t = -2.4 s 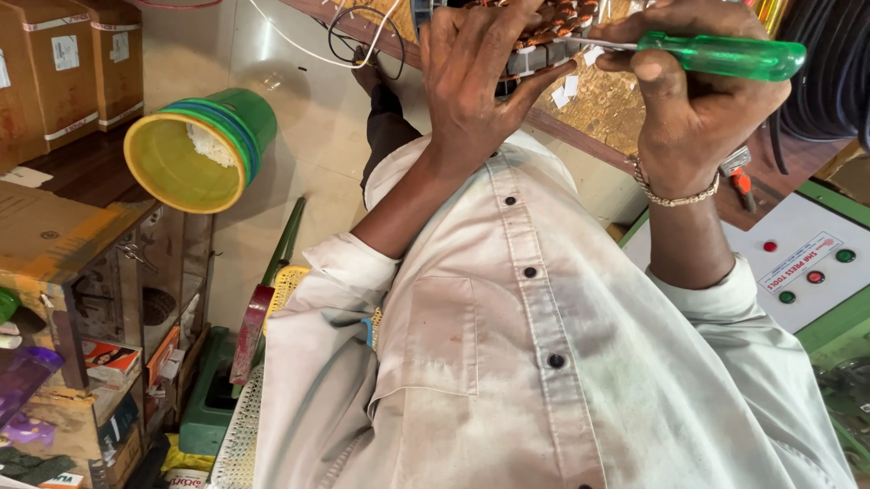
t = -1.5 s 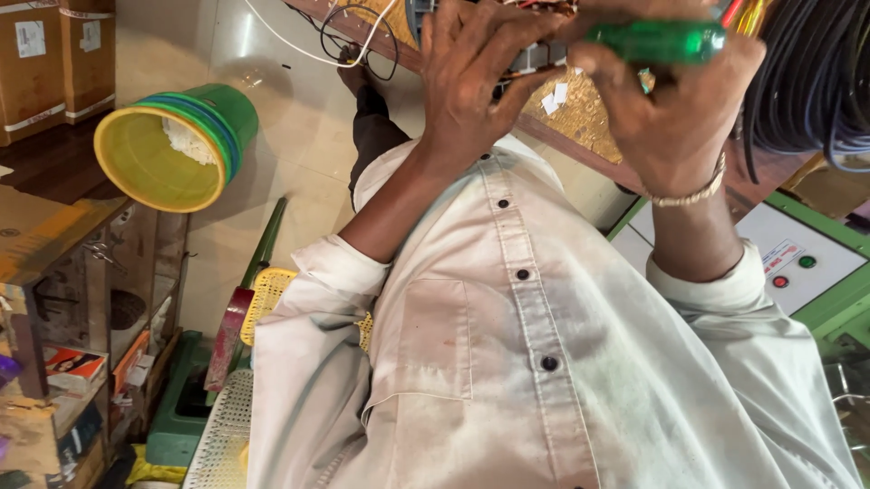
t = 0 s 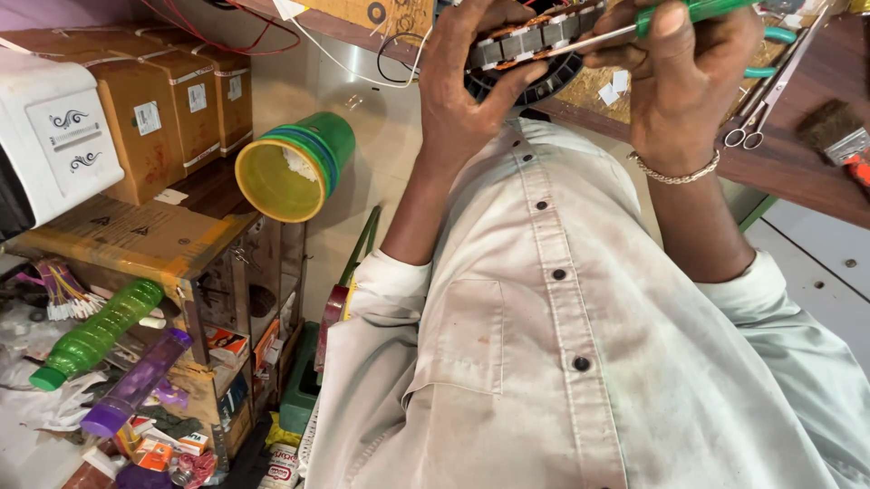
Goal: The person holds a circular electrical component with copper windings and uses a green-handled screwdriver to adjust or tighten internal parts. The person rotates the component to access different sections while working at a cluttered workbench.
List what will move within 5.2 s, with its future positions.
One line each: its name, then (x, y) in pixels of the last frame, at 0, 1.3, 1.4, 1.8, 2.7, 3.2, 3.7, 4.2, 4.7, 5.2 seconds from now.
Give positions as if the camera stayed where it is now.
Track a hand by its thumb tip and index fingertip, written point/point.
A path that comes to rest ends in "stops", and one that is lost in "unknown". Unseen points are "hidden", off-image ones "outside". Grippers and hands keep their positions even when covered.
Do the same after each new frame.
green-handled screwdriver: (652, 19) (647, 68) (647, 74) (665, 117) (627, 72) (646, 49) (675, 40) (630, 38) (582, 79) (614, 78)
circular stator with copper windings: (534, 33) (521, 23) (522, 26) (516, 55) (520, 54) (523, 38) (543, 41) (520, 32) stops
left hand: (544, 64)/outside (543, 59)/(530, 7) (543, 62)/(531, 9) (538, 108)/(520, 42) (538, 107)/(533, 57) (543, 81)/(545, 25) (535, 72)/(528, 21) (545, 66)/outside (538, 52)/(516, 5) (553, 56)/(526, 13)
right hand: (682, 13)/(664, 4) (594, 74)/(620, 54) (597, 80)/(614, 64) (620, 126)/(635, 98) (571, 96)/(595, 65) (577, 73)/(603, 43) (660, 58)/(651, 26) (584, 53)/(596, 24) (540, 76)/(555, 61) (571, 88)/(593, 71)

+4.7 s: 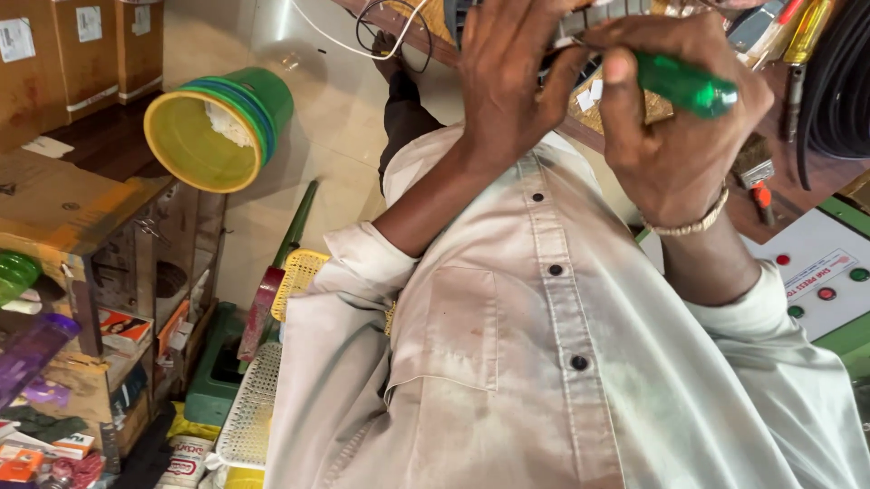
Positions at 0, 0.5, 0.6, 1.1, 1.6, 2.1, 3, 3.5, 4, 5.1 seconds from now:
green-handled screwdriver: (658, 73) (683, 79) (684, 98) (758, 44) (713, 57) (669, 14) (743, 21) (732, 74) (688, 93) (684, 100)
circular stator with copper windings: (578, 19) (579, 22) (580, 26) (578, 44) (572, 50) (564, 55) (581, 13) (585, 26) (582, 23) (584, 32)
left hand: (579, 46)/outside (597, 52)/(590, 1) (595, 58)/(590, 8) (593, 85)/(582, 4) (593, 87)/(586, 29) (595, 87)/(579, 42) (589, 51)/outside (583, 70)/outside (593, 68)/outside (592, 69)/(623, 5)
right hand: (619, 63)/(626, 53) (643, 82)/(654, 70) (641, 90)/(655, 74) (743, 51)/(725, 30) (660, 70)/(675, 37) (609, 42)/(629, 32) (759, 27)/(737, 15) (709, 86)/(717, 45) (646, 88)/(663, 62) (649, 101)/(657, 81)

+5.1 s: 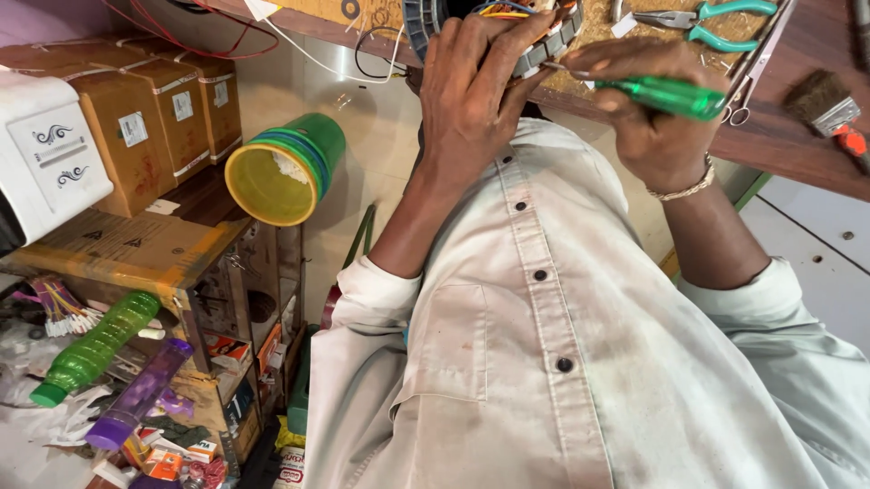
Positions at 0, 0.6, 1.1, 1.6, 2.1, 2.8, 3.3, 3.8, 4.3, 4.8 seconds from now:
green-handled screwdriver: (636, 88) (641, 84) (726, 54) (653, 44) (627, 28) (613, 1) (656, 4) (665, 12) (630, 38) (598, 52)
circular stator with copper windings: (522, 37) (521, 32) (521, 30) (515, 36) (507, 36) (512, 44) (519, 18) (498, 6) (502, 28) (497, 25)
left hand: (546, 67)/(547, 7) (541, 63)/outside (529, 66)/(513, 14) (530, 81)/(506, 32) (530, 82)/(520, 37) (526, 79)/(511, 30) (516, 55)/outside (489, 40)/outside (499, 62)/(478, 8) (512, 58)/(493, 1)
right hand: (593, 98)/(609, 71) (595, 90)/(617, 59) (702, 68)/(694, 31) (614, 80)/(622, 33) (570, 59)/(590, 26) (590, 19)/(597, 18) outside (696, 12)/outside (598, 58)/(596, 20) (554, 67)/(572, 38)

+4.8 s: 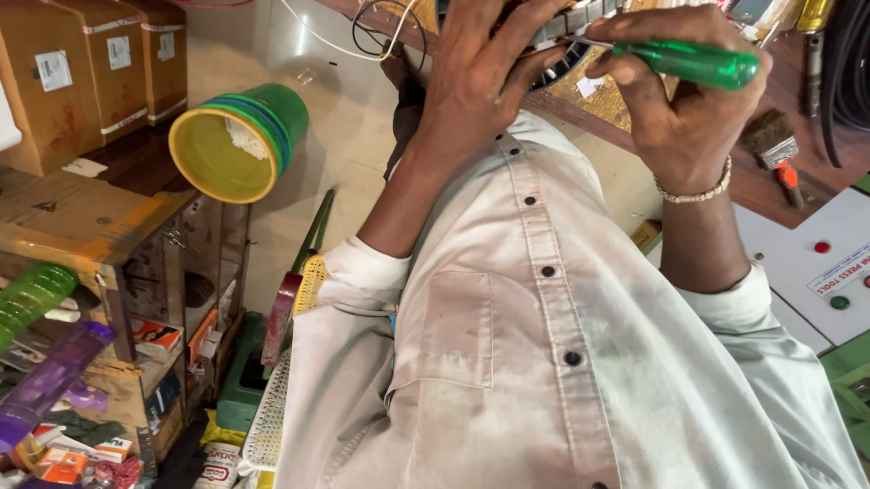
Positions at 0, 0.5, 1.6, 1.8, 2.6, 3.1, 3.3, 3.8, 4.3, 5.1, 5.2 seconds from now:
green-handled screwdriver: (661, 57) (641, 88) (730, 71) (719, 57) (682, 55) (690, 56) (677, 84) (735, 55) (709, 26) (773, 20) (781, 19)
circular stator with copper windings: (551, 19) (555, 20) (555, 34) (566, 33) (589, 14) (582, 29) (581, 23) (569, 27) (567, 20) (566, 18) (558, 11)
left hand: (556, 55)/outside (562, 55)/outside (558, 69)/(571, 16) (561, 70)/(570, 17) (591, 43)/outside (588, 56)/outside (587, 51)/outside (580, 75)/(591, 18) (582, 78)/(594, 19) (568, 53)/outside (555, 50)/outside
right hand: (618, 65)/(631, 41) (595, 86)/(617, 67) (707, 77)/(706, 48) (707, 76)/(702, 41) (648, 55)/(652, 41) (655, 55)/(661, 51) (648, 71)/(654, 67) (713, 70)/(705, 44) (661, 33)/(661, 28) outside/(791, 12) (809, 19)/(801, 16)

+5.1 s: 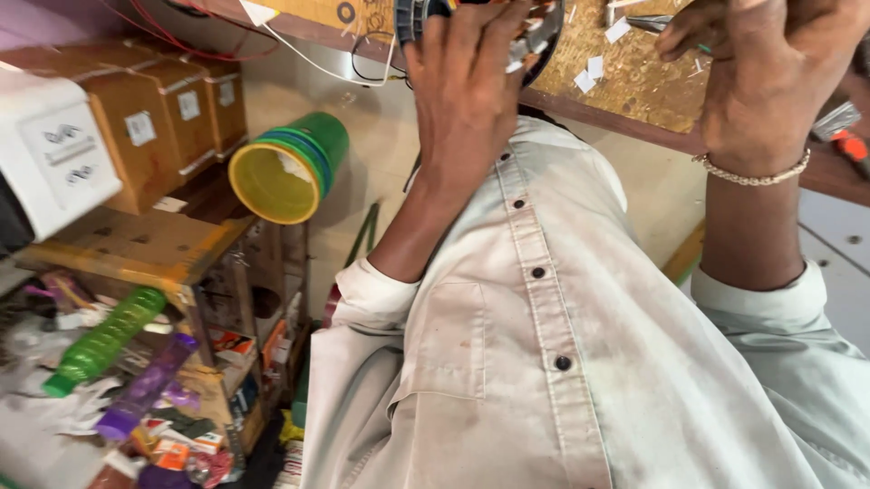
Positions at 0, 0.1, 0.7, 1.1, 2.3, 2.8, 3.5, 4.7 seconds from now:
green-handled screwdriver: (719, 0) outside (701, 17) (698, 10) (622, 89) (626, 91) (621, 97) (639, 54)
circular stator with copper windings: (503, 31) (493, 27) (516, 16) outside (523, 24) (533, 11) (529, 11) (541, 24)
left hand: (516, 61)/outside (503, 61)/outside (525, 44)/outside (514, 24)/outside (514, 69)/(512, 20) (540, 52)/outside (535, 48)/outside (547, 84)/(557, 34)
right hand: outside outside (713, 21)/(684, 25) (715, 15)/(687, 24) (577, 83)/(610, 51) (588, 85)/(614, 61) (584, 85)/(604, 71) (588, 72)/(609, 40)

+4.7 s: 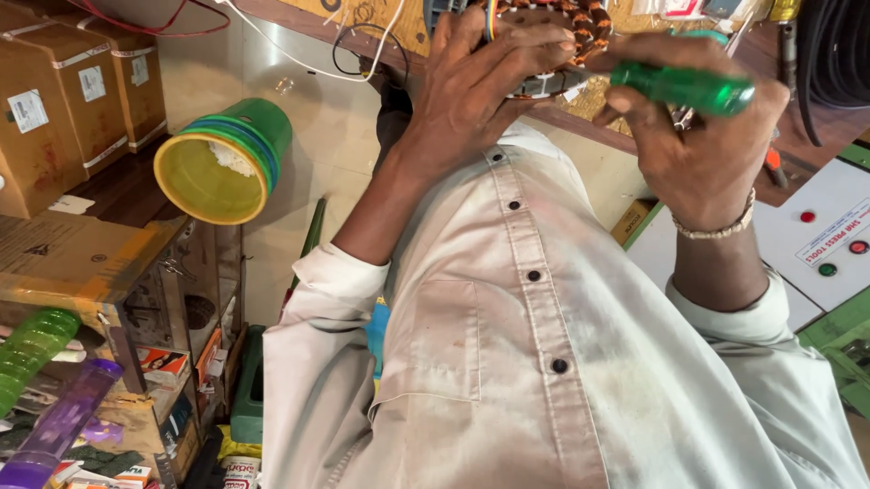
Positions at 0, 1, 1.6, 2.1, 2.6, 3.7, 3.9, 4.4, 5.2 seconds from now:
green-handled screwdriver: (655, 82) (700, 74) (672, 77) (654, 60) (613, 76) (750, 67) (733, 60) (699, 76) (661, 116)
left hand: (542, 100)/(563, 52) (537, 84)/(534, 6) (557, 85)/outside (551, 99)/(559, 37) (552, 97)/(562, 37) (513, 75)/(534, 25) (522, 68)/(522, 24) (485, 93)/(520, 61) (505, 84)/(528, 50)
right hand: (604, 94)/(625, 64) (684, 88)/(681, 49) (636, 92)/(650, 55) (611, 79)/(620, 46) (578, 77)/(587, 53) (764, 77)/(733, 70) (753, 75)/(722, 67) (711, 92)/(696, 74) (621, 124)/(642, 89)

